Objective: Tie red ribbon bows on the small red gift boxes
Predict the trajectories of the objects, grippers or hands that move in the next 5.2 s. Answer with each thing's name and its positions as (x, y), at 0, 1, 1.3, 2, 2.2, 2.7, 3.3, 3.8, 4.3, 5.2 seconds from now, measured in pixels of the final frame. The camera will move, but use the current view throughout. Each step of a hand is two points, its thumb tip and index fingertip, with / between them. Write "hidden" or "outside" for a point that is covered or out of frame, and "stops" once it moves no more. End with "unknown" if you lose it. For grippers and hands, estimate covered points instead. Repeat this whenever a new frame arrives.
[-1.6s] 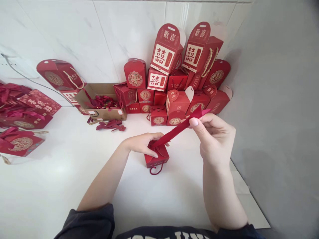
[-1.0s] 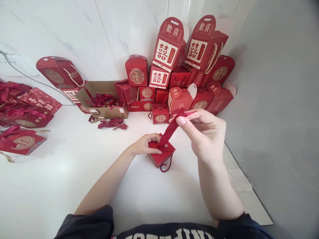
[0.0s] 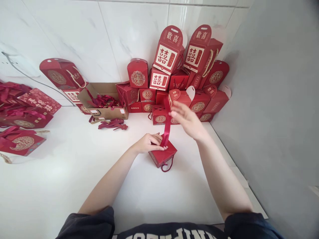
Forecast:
red satin ribbon: (167, 127) (171, 139) (160, 147) (156, 159) (156, 157) (158, 154) (159, 154) (166, 152) (166, 149) (166, 153)
left hand: (165, 151)/(166, 150) (165, 150)/(168, 149) (166, 145)/(162, 151) (166, 150)/(156, 151) (167, 151)/(156, 152) (166, 151)/(162, 153) (164, 150)/(166, 149) (165, 150)/(166, 152) (161, 145)/(162, 145) (162, 149)/(164, 149)
right hand: (173, 114)/(170, 112) (179, 132)/(176, 134) (157, 163)/(155, 165) (158, 138)/(157, 143) (162, 132)/(164, 142) (165, 143)/(167, 142) (173, 159)/(173, 163) (172, 145)/(166, 143) (168, 144)/(162, 143) (168, 147)/(166, 149)

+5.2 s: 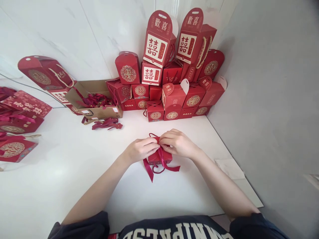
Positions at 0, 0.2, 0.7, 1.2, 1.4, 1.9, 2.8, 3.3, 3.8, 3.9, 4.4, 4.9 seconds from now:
right hand: (162, 145)/(160, 147) (162, 145)/(159, 145) (162, 145)/(160, 147) (164, 146)/(161, 149) (165, 145)/(161, 144) (165, 144)/(161, 144) (167, 143)/(163, 139) (167, 143)/(165, 139) (176, 147)/(175, 143) (174, 148)/(175, 148) (178, 139)/(177, 149) (172, 145)/(176, 152)

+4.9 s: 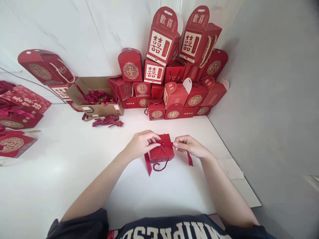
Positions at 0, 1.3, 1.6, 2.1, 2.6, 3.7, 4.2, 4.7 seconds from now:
red satin ribbon: (162, 144) (161, 146) (160, 145) (160, 145) (158, 146) (159, 145) (159, 147) (157, 148)
left hand: (159, 145)/(160, 142) (154, 143)/(148, 152) (153, 143)/(146, 149) (147, 149)/(147, 154) (147, 145)/(143, 150) (151, 147)/(153, 145) (153, 151)/(149, 152) (145, 152)/(145, 152)
right hand: (173, 144)/(177, 151) (170, 142)/(177, 150) (169, 145)/(177, 152) (172, 145)/(176, 153) (170, 146)/(173, 153) (173, 140)/(170, 148) (169, 145)/(173, 151) (170, 147)/(174, 152)

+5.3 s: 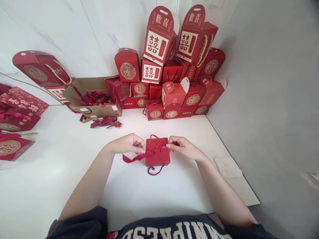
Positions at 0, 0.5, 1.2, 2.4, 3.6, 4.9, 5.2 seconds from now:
left hand: (146, 153)/(143, 154) (147, 152)/(142, 155) (149, 148)/(150, 151) (157, 151)/(158, 150) (156, 145)/(155, 148) (155, 147)/(158, 147) (157, 145)/(158, 149)
right hand: (167, 145)/(172, 149) (167, 145)/(173, 148) (166, 146)/(172, 147) (159, 147)/(153, 145) (157, 148)/(157, 146) (163, 147)/(160, 149) (161, 144)/(159, 145)

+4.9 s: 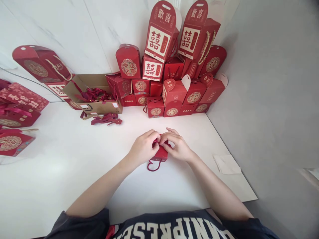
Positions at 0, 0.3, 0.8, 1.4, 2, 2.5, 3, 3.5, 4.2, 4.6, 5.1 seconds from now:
small red gift box with cord handles: (159, 151) (158, 149) (158, 148) (156, 147) (157, 146) (157, 145) (158, 145) (161, 143) stops
left hand: (155, 143)/(159, 143) (157, 142)/(158, 146) (156, 141)/(154, 143) (155, 143)/(153, 144) (148, 141)/(152, 143) (144, 142)/(153, 145) (150, 140)/(155, 141) (154, 140)/(153, 142) (156, 134)/(154, 143) (154, 135)/(151, 144) (157, 137)/(155, 145)
right hand: (164, 144)/(161, 145) (162, 141)/(160, 142) (160, 143)/(159, 143) (163, 143)/(162, 144) (168, 141)/(167, 140) (164, 143)/(166, 142) (164, 141)/(167, 145) (166, 137)/(166, 145) (167, 135)/(167, 144) (170, 135)/(172, 143) (177, 131)/(177, 140)

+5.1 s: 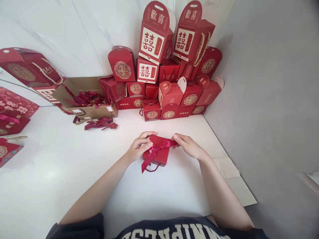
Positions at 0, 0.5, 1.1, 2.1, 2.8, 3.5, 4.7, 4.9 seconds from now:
left hand: (153, 143)/(151, 152) (154, 141)/(145, 149) (154, 140)/(146, 148) (157, 154)/(152, 151) (156, 152)/(157, 143) (149, 141)/(147, 147) (148, 137)/(140, 145) (148, 136)/(142, 146)
right hand: (174, 136)/(174, 145) (171, 147)/(180, 154) (172, 154)/(180, 159) (162, 137)/(161, 135) (163, 141)/(168, 148) (164, 140)/(167, 147) (169, 151)/(176, 156) (169, 153)/(177, 156)

